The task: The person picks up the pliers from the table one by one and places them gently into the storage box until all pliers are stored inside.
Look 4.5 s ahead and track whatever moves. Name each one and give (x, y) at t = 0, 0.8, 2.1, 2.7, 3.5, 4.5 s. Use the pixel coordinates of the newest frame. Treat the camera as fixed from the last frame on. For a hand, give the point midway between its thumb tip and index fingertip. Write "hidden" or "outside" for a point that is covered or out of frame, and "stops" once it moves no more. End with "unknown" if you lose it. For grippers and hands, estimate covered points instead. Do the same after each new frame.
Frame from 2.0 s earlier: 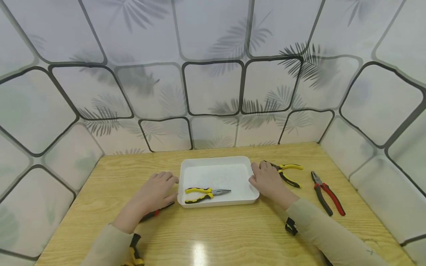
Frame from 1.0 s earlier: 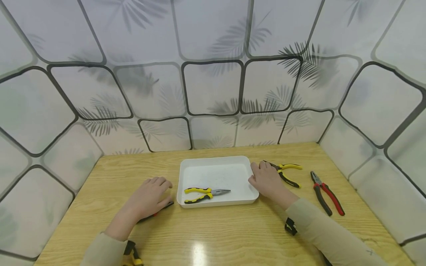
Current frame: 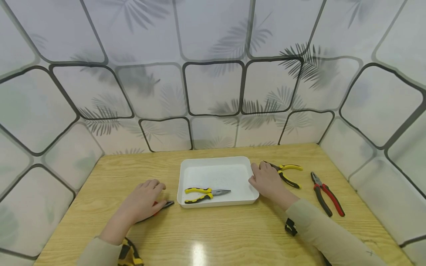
red and black combination pliers: (164, 206) (164, 206) (164, 206) (155, 206) stops
left hand: (166, 195) (161, 199) (152, 207) (147, 212) (150, 211) (151, 212)

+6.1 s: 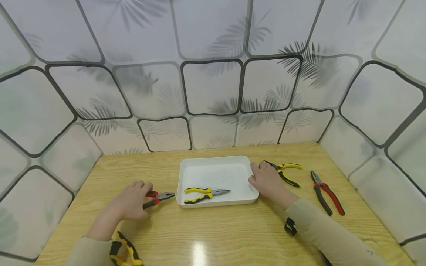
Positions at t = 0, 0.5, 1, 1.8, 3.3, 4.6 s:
red and black combination pliers: (153, 198) (153, 195) (154, 193) (161, 189) (178, 184) (189, 184)
left hand: (150, 202) (150, 199) (150, 196) (158, 191) (174, 185) (184, 185)

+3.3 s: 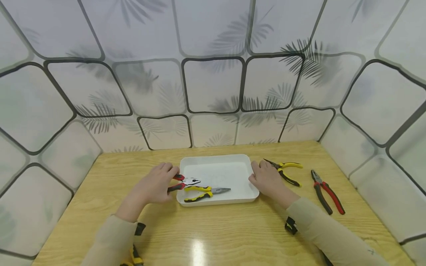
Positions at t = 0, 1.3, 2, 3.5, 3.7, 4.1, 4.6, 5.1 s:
red and black combination pliers: (178, 183) (189, 182) (194, 181) (204, 179) (205, 179) stops
left hand: (174, 183) (184, 184) (192, 184) (201, 182) (201, 181) (203, 181) stops

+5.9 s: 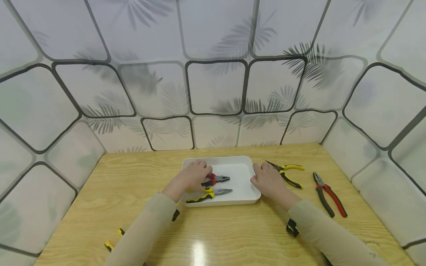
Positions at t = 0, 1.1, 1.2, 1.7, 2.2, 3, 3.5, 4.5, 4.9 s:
left hand: (208, 182) (206, 183) (206, 182) (203, 181) (200, 180) (194, 180) (189, 181) (182, 183) (179, 184)

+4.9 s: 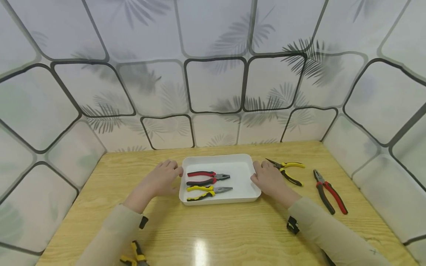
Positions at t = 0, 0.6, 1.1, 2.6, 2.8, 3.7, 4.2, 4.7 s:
left hand: (179, 182) (174, 186) (172, 190) (165, 204) (163, 206) (158, 212) (155, 217) (150, 222)

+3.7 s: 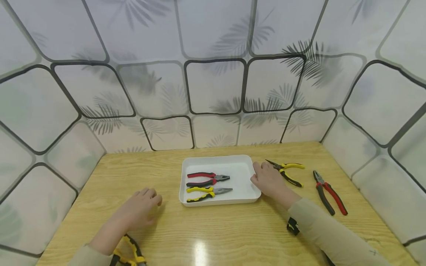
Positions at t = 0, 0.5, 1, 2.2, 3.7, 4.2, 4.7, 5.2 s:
left hand: (158, 214) (154, 218) (150, 223) (135, 236) (139, 253) (142, 254) (143, 252) (145, 250)

